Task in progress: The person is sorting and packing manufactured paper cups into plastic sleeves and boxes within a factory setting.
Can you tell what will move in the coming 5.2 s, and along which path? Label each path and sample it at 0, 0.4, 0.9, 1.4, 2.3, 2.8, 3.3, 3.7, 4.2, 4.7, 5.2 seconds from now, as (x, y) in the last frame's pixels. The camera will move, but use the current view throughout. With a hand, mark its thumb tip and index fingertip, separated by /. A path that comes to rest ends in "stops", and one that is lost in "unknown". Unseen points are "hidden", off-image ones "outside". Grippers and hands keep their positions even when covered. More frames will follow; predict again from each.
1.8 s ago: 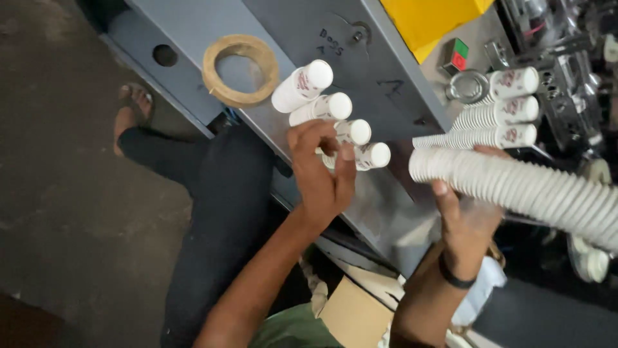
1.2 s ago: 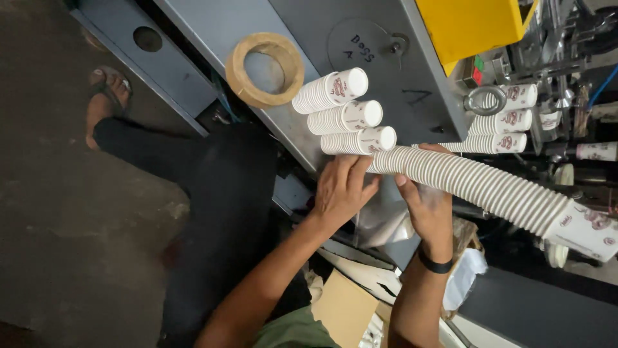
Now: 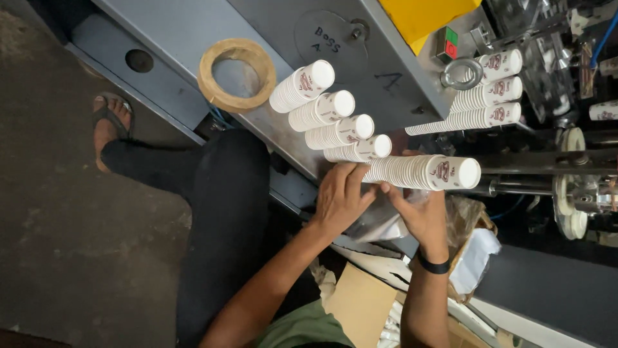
stack of paper cups: (420, 173) (445, 196) (394, 197) (385, 187) (385, 185) (385, 185) (390, 193) (351, 234) (317, 318) hidden hidden
tiny stack of paper cups: hidden hidden hidden (409, 170) (431, 186) stops
bunch of clear plastic sleeves: (386, 222) (396, 240) (413, 226) (392, 217) (350, 283) (337, 299) (413, 221) (353, 297) (362, 308) (384, 305) (341, 286)
clear plastic sleeve: hidden hidden hidden hidden (258, 228) (311, 222) (392, 190) (371, 228) (324, 317) hidden hidden
left hand: (374, 185)/(365, 164) (388, 208)/(373, 184) (378, 206)/(376, 186) (376, 204)/(367, 188) (240, 265)/(237, 269) (310, 267)/(310, 270) (373, 222)/(385, 214) (324, 256)/(329, 235) (330, 289)/(334, 268) (372, 304)/(372, 307) (196, 256)/(205, 262)
right hand: (386, 188)/(404, 162) (413, 211)/(441, 181) (386, 206)/(409, 182) (399, 184)/(418, 164) (334, 278)/(333, 270) (327, 275)/(322, 277) (425, 210)/(422, 192) (347, 288)/(345, 283) (349, 304)/(354, 285) (374, 323)/(394, 270) (341, 288)/(336, 276)

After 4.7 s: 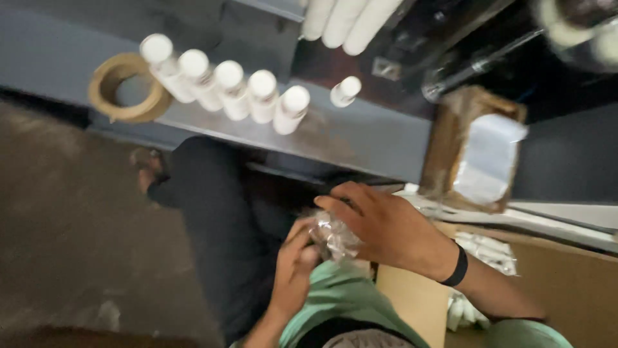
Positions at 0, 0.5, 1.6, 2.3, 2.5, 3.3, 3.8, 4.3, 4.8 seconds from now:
short stack of paper cups: (291, 109) (291, 109) (283, 120) (281, 225) (281, 264) hidden hidden hidden hidden
short stack of paper cups: (262, 96) (262, 96) (262, 96) (262, 96) (262, 96) (262, 96) (262, 96) (262, 96) (267, 119)
bunch of clear plastic sleeves: (335, 237) (318, 237) (311, 120) (309, 239) (300, 238) (300, 240) (301, 276) (295, 229) hidden
clear plastic sleeve: hidden (215, 255) (273, 121) (275, 223) (279, 262) hidden hidden hidden hidden
clear plastic sleeve: hidden hidden hidden hidden hidden hidden (234, 218) (239, 187) (265, 95)
left hand: (310, 241)/(331, 243) (156, 267)/(168, 269) (277, 162)/(284, 141) (264, 231)/(272, 208) (271, 229)/(272, 209) (299, 241)/(296, 242) (272, 266)/(265, 265) (268, 213)/(270, 213) (256, 159)/(261, 136)
right hand: (343, 257)/(322, 199) (320, 239)/(308, 230) (309, 125)/(295, 100) (267, 235)/(266, 219) (279, 235)/(269, 215) (292, 274)/(293, 226) (292, 266)/(292, 249) (279, 225)/(277, 220) (292, 130)/(283, 118)

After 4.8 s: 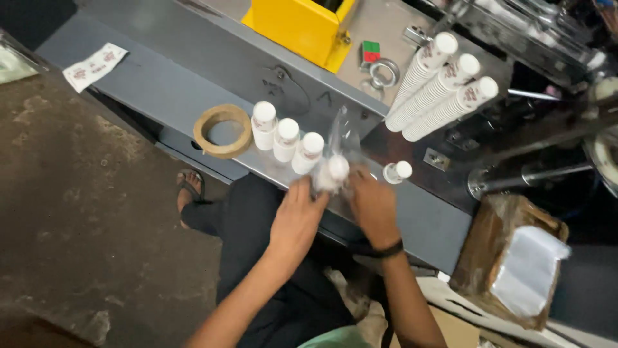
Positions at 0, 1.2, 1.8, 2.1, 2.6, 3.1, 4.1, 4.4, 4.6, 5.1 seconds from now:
short stack of paper cups: (332, 174) (347, 301) hidden hidden hidden hidden hidden hidden hidden hidden
short stack of paper cups: (308, 154) (308, 154) (308, 154) (308, 154) (308, 154) (311, 172) (186, 277) hidden hidden hidden
bunch of clear plastic sleeves: hidden (389, 310) (349, 291) (339, 327) hidden hidden (389, 261) (346, 297) (331, 295) (303, 282)
clear plastic sleeve: (338, 155) (351, 302) hidden hidden hidden hidden hidden hidden hidden hidden
clear plastic sleeve: hidden hidden (268, 271) (295, 250) (291, 230) (303, 172) (187, 277) hidden hidden hidden
left hand: (314, 206)/(325, 188) (279, 281)/(283, 270) (204, 253)/(212, 262) (309, 308)/(296, 306) (307, 257)/(305, 253) (300, 212)/(310, 189) (233, 269)/(240, 266) (315, 299)/(338, 292) (313, 277)/(312, 289) (281, 279)/(269, 280)
right hand: (351, 189)/(346, 177) (364, 337)/(370, 260) (338, 272)/(351, 272) (315, 333)/(314, 311) (317, 271)/(313, 268) (322, 186)/(324, 173) (362, 280)/(368, 239) (336, 331)/(336, 262) (330, 297)/(336, 259) (300, 292)/(303, 287)

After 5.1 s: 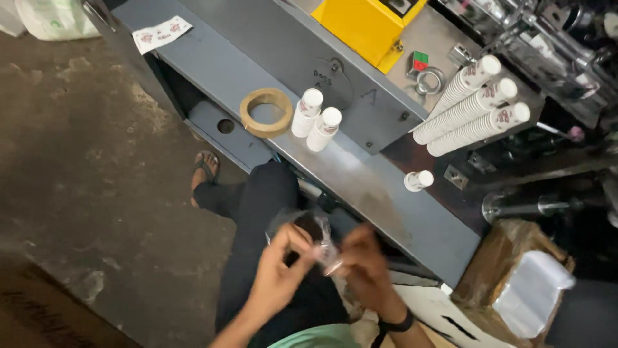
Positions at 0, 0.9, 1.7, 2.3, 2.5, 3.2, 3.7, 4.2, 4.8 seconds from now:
short stack of paper cups: (323, 130) (328, 157) (328, 271) hidden hidden hidden hidden hidden hidden
medium stack of paper cups: hidden hidden outside outside outside (415, 197) (469, 176) outside hidden
tall stack of paper cups: (478, 130) (478, 130) (478, 130) (478, 130) (478, 130) (478, 130) (478, 130) (508, 130) (430, 129)
clear plastic sleeve: (304, 232) (331, 140) (332, 270) hidden hidden hidden hidden hidden hidden
left hand: (317, 254)/(306, 253) (307, 187)/(318, 171) (329, 246)/(335, 235) (415, 334)/(426, 313) (379, 259)/(372, 246) (353, 179)/(358, 160) (382, 193)/(386, 196) (408, 183)/(403, 177) (348, 172)/(320, 155)
right hand: (330, 271)/(333, 268) (338, 174)/(342, 169) (341, 274)/(349, 243) outside outside (419, 227)/(436, 189) (440, 182)/(457, 175) (543, 109)/(586, 100) (363, 147)/(376, 119)

